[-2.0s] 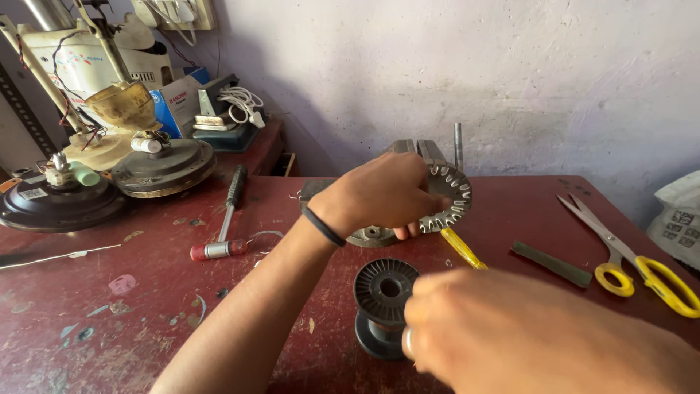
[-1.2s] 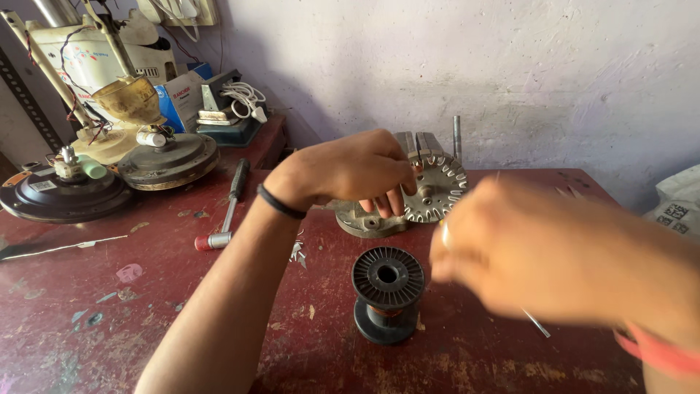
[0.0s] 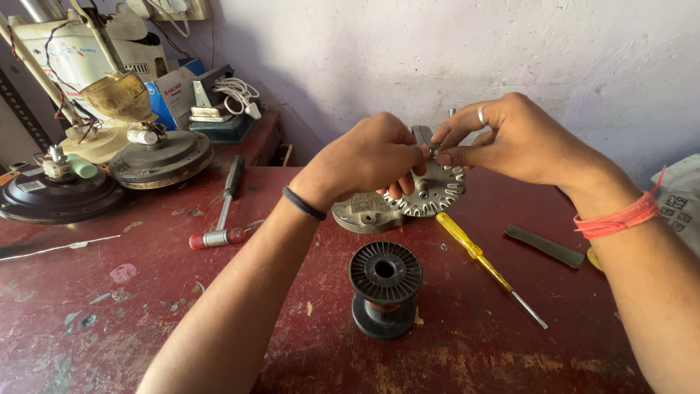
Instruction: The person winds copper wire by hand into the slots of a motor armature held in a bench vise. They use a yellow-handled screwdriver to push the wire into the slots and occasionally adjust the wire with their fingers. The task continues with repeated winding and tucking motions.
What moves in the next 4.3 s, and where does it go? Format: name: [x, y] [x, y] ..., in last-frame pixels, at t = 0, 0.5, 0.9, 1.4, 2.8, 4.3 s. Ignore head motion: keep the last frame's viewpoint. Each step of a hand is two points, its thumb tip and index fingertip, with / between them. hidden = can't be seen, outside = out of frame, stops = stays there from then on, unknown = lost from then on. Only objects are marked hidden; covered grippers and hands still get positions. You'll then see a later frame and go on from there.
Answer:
thin copper wire: [430, 155] [430, 153] [429, 156] [431, 160] [425, 169] [435, 169]
left hand: [427, 148]/[417, 175] [430, 158]/[417, 188] [428, 168]/[422, 190] [430, 176]/[426, 187] [413, 215]/[415, 225] [417, 205]/[414, 224]
right hand: [448, 159]/[437, 146] [441, 160]/[430, 137] [438, 162]/[425, 140] [444, 164]/[431, 146] [434, 166]/[428, 154] [442, 159]/[434, 150]

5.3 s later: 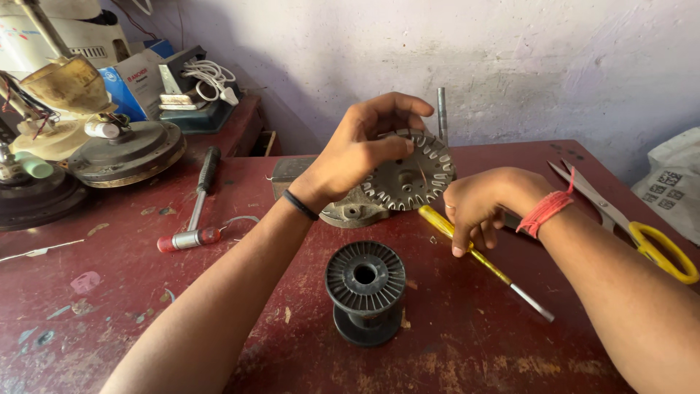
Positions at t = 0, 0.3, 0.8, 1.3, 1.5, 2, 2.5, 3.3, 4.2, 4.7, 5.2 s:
yellow-handled screwdriver: [482, 259] [508, 211] [519, 66] [487, 75] [483, 77] [481, 78] [496, 65] [493, 52] [486, 54] [477, 57] [477, 54]
thin copper wire: [423, 175] [425, 175] [424, 176] [419, 169] [424, 198] [426, 213] [425, 210] hidden hidden hidden hidden
left hand: [406, 151]/[427, 114] [413, 149]/[424, 121] [406, 151]/[423, 121] [414, 150]/[421, 117] [415, 150]/[423, 117] [414, 149]/[420, 120] [416, 146]/[418, 114] [412, 149]/[409, 118] [415, 149]/[410, 118] [414, 148]/[411, 117] [414, 147]/[410, 112]
right hand: [459, 255]/[473, 240] [485, 206]/[485, 198] [592, 6]/[535, 41] [530, 30]/[494, 54] [528, 29]/[496, 47] [534, 27]/[503, 48] [530, 36]/[499, 57] [512, 7]/[497, 22] [472, 65]/[460, 54] [460, 72]/[453, 72] [462, 62]/[456, 66]

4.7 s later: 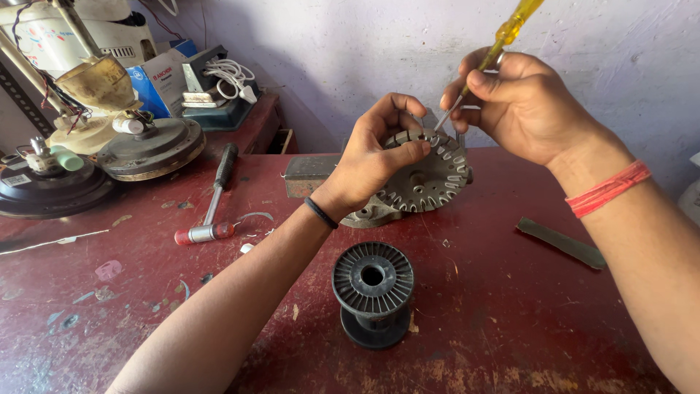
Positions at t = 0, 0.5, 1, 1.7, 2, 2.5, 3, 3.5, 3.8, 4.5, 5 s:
yellow-handled screwdriver: [492, 56] [493, 52] [480, 47] [474, 49] [474, 54] [466, 65] [489, 60] [478, 65] [509, 49] [498, 57] [503, 51]
left hand: [426, 149]/[424, 118] [426, 148]/[422, 112] [419, 145]/[422, 111] [426, 149]/[422, 107] [424, 150]/[422, 108] [424, 151]/[421, 111] [423, 148]/[413, 111] [424, 148]/[410, 117] [422, 146]/[406, 120] stops
right hand: [475, 72]/[468, 72] [477, 61]/[472, 66] [452, 78]/[456, 76] [450, 81]/[460, 79] [446, 81]/[459, 76] [441, 90]/[453, 91] [445, 88]/[459, 88] [442, 91]/[457, 91] [463, 71]/[472, 74] [462, 69]/[467, 73] [458, 70]/[467, 73]

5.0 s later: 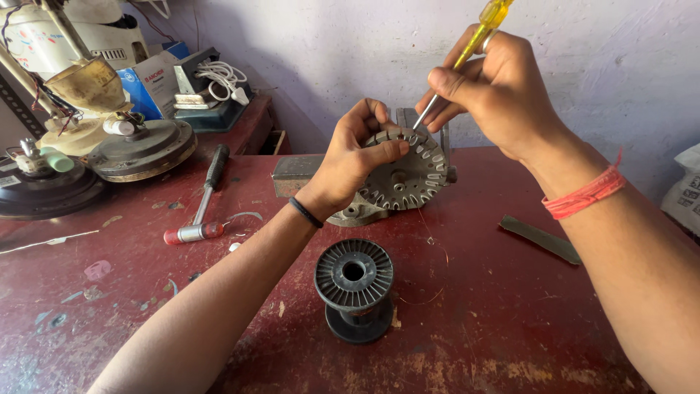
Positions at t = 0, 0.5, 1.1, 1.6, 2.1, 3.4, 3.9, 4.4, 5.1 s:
yellow-handled screwdriver: [465, 55] [442, 59] [507, 18] [489, 244] [466, 272] stops
thin copper wire: [431, 234] [434, 233] [431, 255] [428, 278] hidden [377, 224] [388, 235] [409, 145] [401, 149]
left hand: [404, 147]/[386, 125] [405, 147]/[389, 123] [397, 128]/[403, 109] [431, 170]/[374, 204] [417, 236]/[407, 227] [403, 149]/[385, 187] [399, 156]/[388, 195] [402, 174]/[386, 208] [408, 201]/[385, 232]
right hand: [436, 73]/[445, 75] [422, 84]/[434, 81] [500, 64]/[505, 62] [479, 232]/[500, 244] [466, 256]/[496, 268] [421, 143]/[421, 126] [429, 128]/[426, 120] [427, 139]/[418, 122] [422, 151]/[415, 136]

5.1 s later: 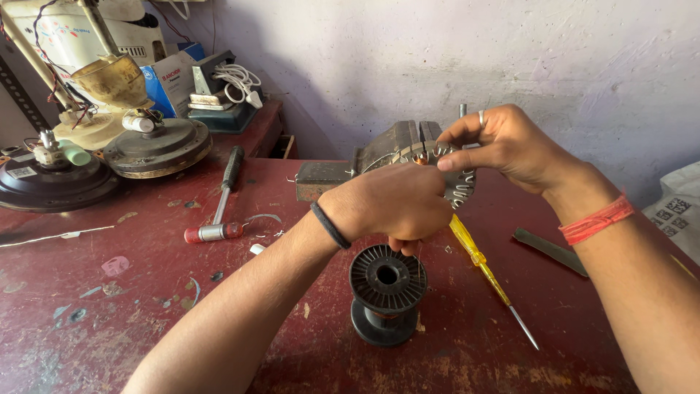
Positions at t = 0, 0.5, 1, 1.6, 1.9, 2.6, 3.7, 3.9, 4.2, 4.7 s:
thin copper wire: [430, 163] [431, 164] [434, 172] [444, 198] [445, 193] [434, 157] [428, 163] [429, 165] [431, 168] [433, 173]
left hand: [439, 211]/[416, 239] [435, 224]/[408, 250] [438, 245]/[405, 268] [457, 293]/[414, 305] [463, 288]/[429, 298] [440, 170]/[419, 210] [436, 210]/[407, 237] [440, 219]/[407, 244] [439, 231]/[408, 255] [433, 245]/[400, 267]
right hand: [448, 166]/[439, 151] [448, 163]/[438, 147] [444, 161]/[437, 149] [449, 167]/[440, 140] [444, 174]/[438, 162] [451, 158]/[450, 140] [444, 165]/[439, 153] stops

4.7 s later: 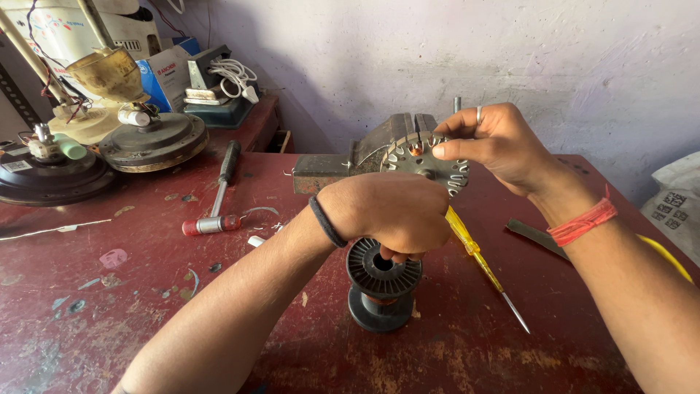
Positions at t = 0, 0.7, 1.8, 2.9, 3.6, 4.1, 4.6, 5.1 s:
thin copper wire: [428, 164] [436, 175] [434, 156] [435, 157] [434, 158] [436, 144] stops
left hand: [427, 233]/[396, 254] [478, 260]/[459, 274] [423, 211]/[407, 231] [432, 209]/[427, 229] [436, 207]/[432, 222] [433, 141]/[417, 180] [443, 151]/[422, 182] [440, 155]/[424, 186]
right hand: [440, 154]/[433, 144] [438, 154]/[433, 142] [442, 150]/[436, 141] [442, 152]/[436, 143] [438, 165]/[433, 153] [445, 151]/[442, 131] [443, 152]/[435, 132] [441, 155]/[431, 139]

